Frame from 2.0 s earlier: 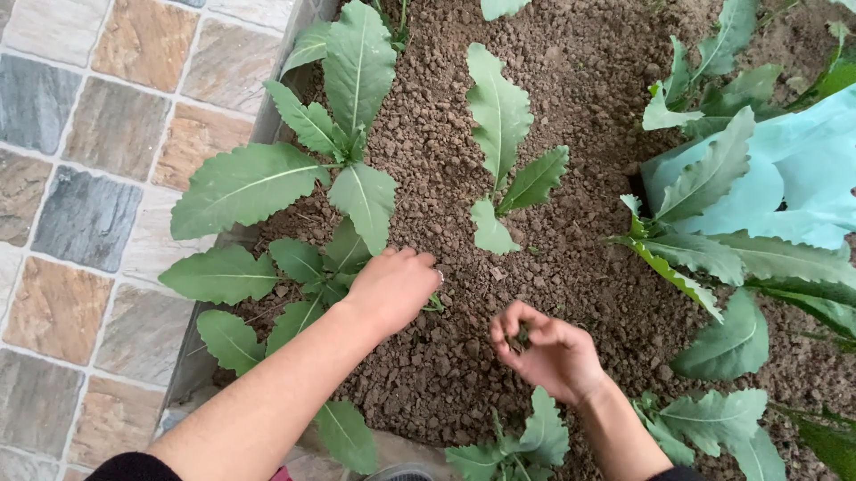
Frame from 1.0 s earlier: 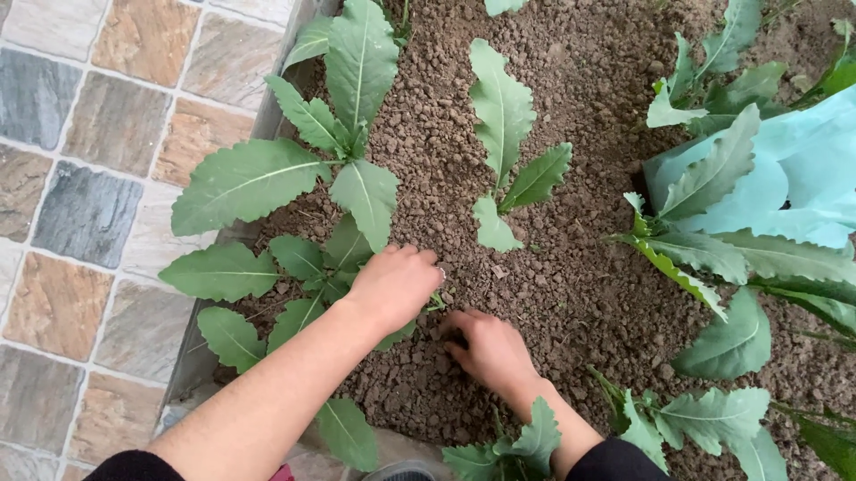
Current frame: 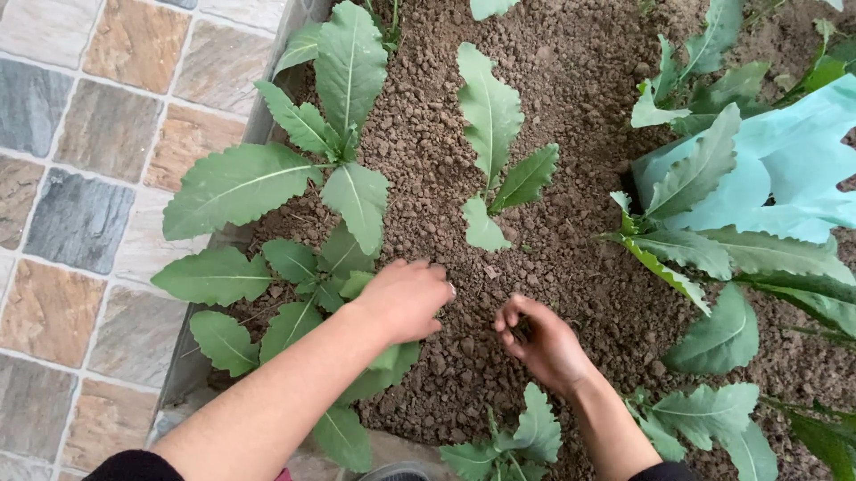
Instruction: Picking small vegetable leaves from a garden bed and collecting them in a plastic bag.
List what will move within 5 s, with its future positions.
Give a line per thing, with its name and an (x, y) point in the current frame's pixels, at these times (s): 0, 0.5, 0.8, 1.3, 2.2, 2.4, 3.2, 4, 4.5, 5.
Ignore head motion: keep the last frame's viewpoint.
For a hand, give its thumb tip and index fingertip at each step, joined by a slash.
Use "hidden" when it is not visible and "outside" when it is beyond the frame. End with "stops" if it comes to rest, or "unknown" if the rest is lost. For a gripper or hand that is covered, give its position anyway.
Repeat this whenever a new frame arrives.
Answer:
left hand: (438, 326)/(443, 307) (439, 336)/(442, 303) (427, 315)/(416, 297) (308, 292)/(274, 284) (297, 305)/(284, 293) (275, 307)/(282, 296) (230, 186)/(232, 187) (369, 265)/(369, 257) (488, 255)/(490, 214) (537, 271)/(513, 254)
right hand: (513, 312)/(510, 321) (458, 344)/(457, 333) (463, 333)/(458, 331) (436, 269)/(419, 282) (361, 303)/(349, 304) (354, 304)/(351, 305) (226, 276)/(221, 289) (355, 208)/(343, 248) (653, 163)/(621, 194) (742, 182)/(734, 186)

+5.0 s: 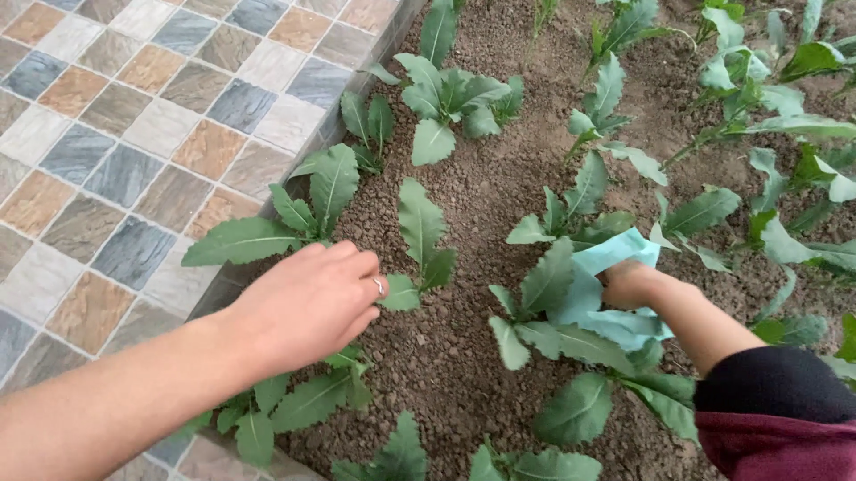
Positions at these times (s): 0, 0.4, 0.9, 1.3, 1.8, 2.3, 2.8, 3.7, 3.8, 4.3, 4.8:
left hand: (374, 316)/(367, 306) (443, 414)/(433, 419) (409, 459)/(421, 449) (420, 470)/(420, 471) (475, 431)/(461, 418) (433, 452)/(428, 456) (464, 455)/(447, 455) (467, 418)/(453, 415) (494, 425)/(493, 405) (446, 396)/(458, 370) (478, 405)/(488, 387)
right hand: (610, 297)/(611, 301) (619, 276)/(625, 283) (449, 392)/(441, 394) (481, 397)/(469, 389) (485, 389)/(481, 402) (483, 393)/(480, 416) (489, 390)/(483, 407) (482, 394)/(468, 406) (495, 380)/(488, 404) (447, 446)/(462, 466) (458, 443)/(473, 467)

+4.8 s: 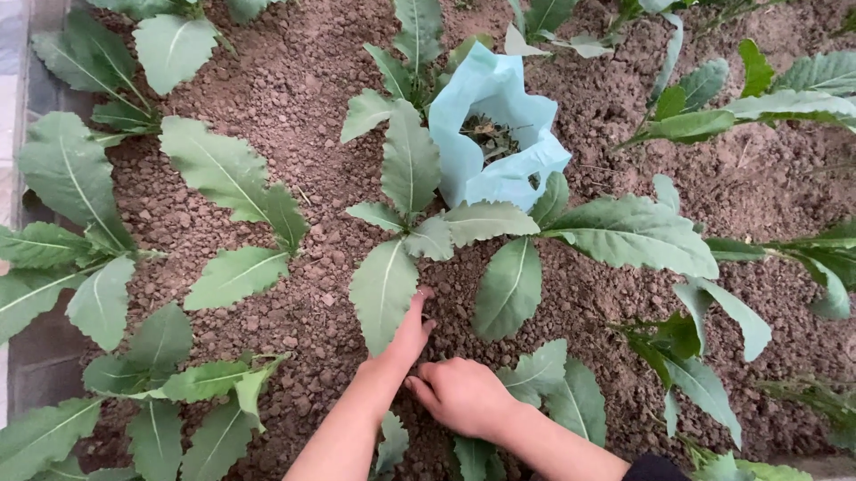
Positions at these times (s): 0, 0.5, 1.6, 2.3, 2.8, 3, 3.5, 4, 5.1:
left hand: (431, 323)/(433, 300) (392, 303)/(403, 290) (517, 247)/(536, 208) (395, 326)/(391, 330) (390, 349)/(406, 351) (438, 336)/(434, 336) (495, 268)/(498, 272) (397, 187)/(397, 180) (145, 439)/(124, 403)
right hand: (411, 384)/(437, 396) (422, 344)/(436, 374) (485, 152)/(496, 168) (470, 339)/(450, 346) (477, 347)/(460, 351) (472, 325)/(455, 330) (503, 247)/(479, 266) (494, 138)/(494, 153) (265, 338)/(254, 339)

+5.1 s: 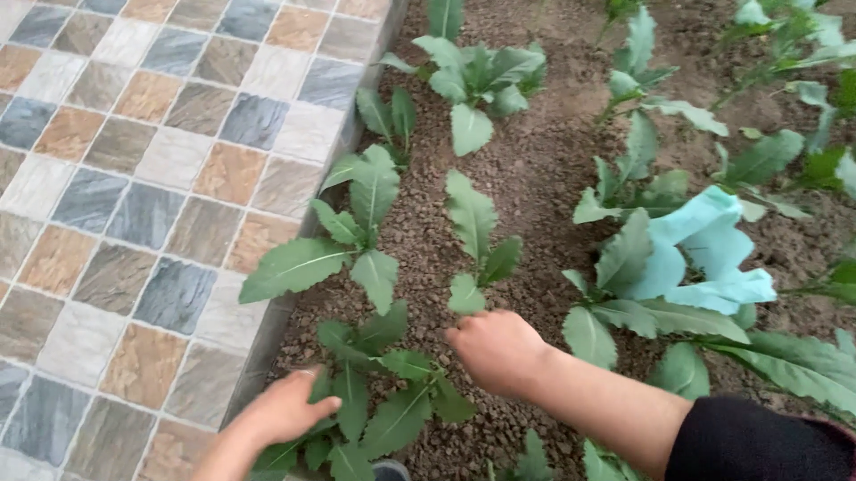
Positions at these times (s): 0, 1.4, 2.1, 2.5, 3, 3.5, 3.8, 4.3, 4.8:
light blue plastic bag: (693, 257) (693, 257) (693, 257) (693, 257) (693, 257) (750, 227) (707, 47) (518, 170) (515, 183)
left hand: (341, 398)/(321, 363) (303, 358)/(316, 362) (614, 305)/(612, 303) (725, 195)/(743, 179) (701, 224)/(697, 181) (811, 143)/(824, 123) outside (544, 84)/(551, 64) (642, 168)/(656, 163)
right hand: (479, 351)/(463, 349) (512, 328)/(505, 334) (607, 277)/(594, 295) (776, 205)/(763, 196) (768, 283)/(729, 263) outside/(853, 220) outside outside (707, 272)/(682, 262)

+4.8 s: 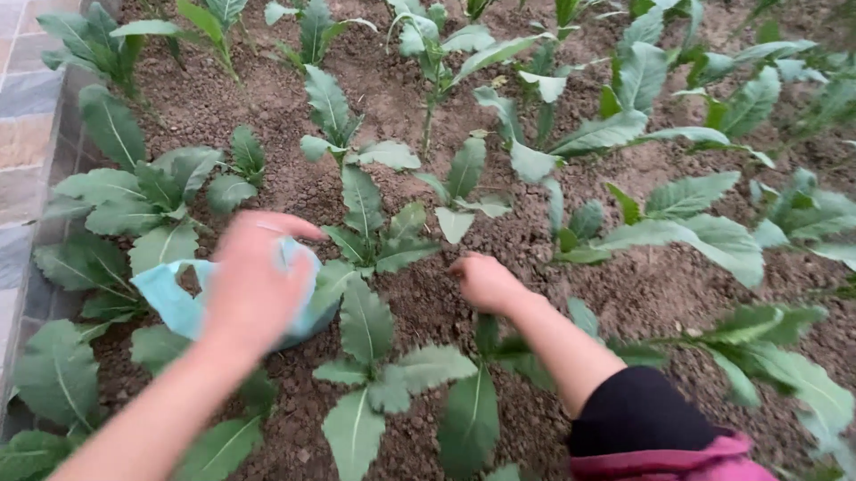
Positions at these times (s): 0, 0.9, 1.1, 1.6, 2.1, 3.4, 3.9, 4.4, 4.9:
light blue plastic bag: (227, 297) (234, 304) (234, 304) (234, 304) (234, 304) (234, 304) (234, 304) (234, 304) (241, 307)
left hand: (304, 253)/(321, 238) (411, 320)/(421, 277) (407, 322)/(422, 283) (415, 327)/(422, 282) (414, 280)/(414, 267) (391, 256)/(369, 222) (376, 241)/(390, 218) (176, 303)/(136, 276) (219, 242)/(228, 181)
right hand: (468, 285)/(451, 281) (486, 203)/(481, 206) (486, 202)/(484, 203) (486, 194)/(489, 194) (453, 244)/(456, 234) (418, 224)/(428, 228) (394, 228)/(388, 229) (323, 236)/(313, 249) (337, 242)/(321, 257)

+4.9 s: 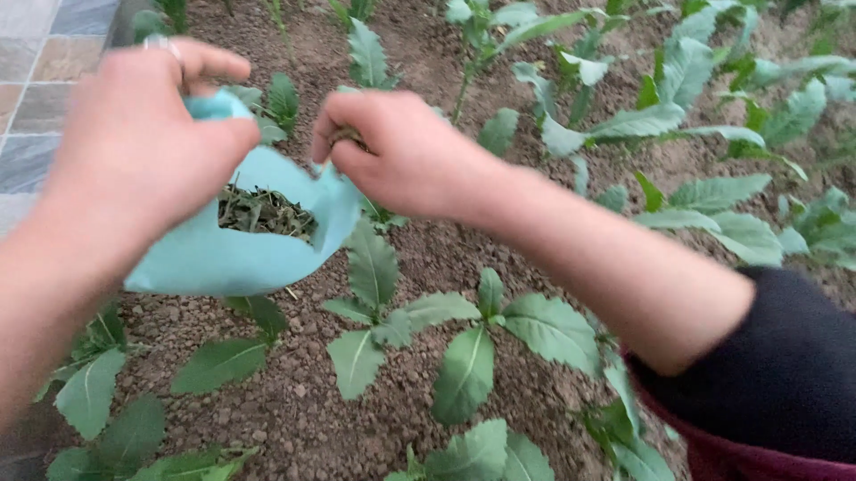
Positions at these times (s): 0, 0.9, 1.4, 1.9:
light blue plastic bag: (247, 220) (621, 304) outside hidden
left hand: (235, 133)/(251, 81) (756, 211)/(759, 217) unknown
right hand: (347, 151)/(329, 166) (688, 340)/(733, 359) outside unknown

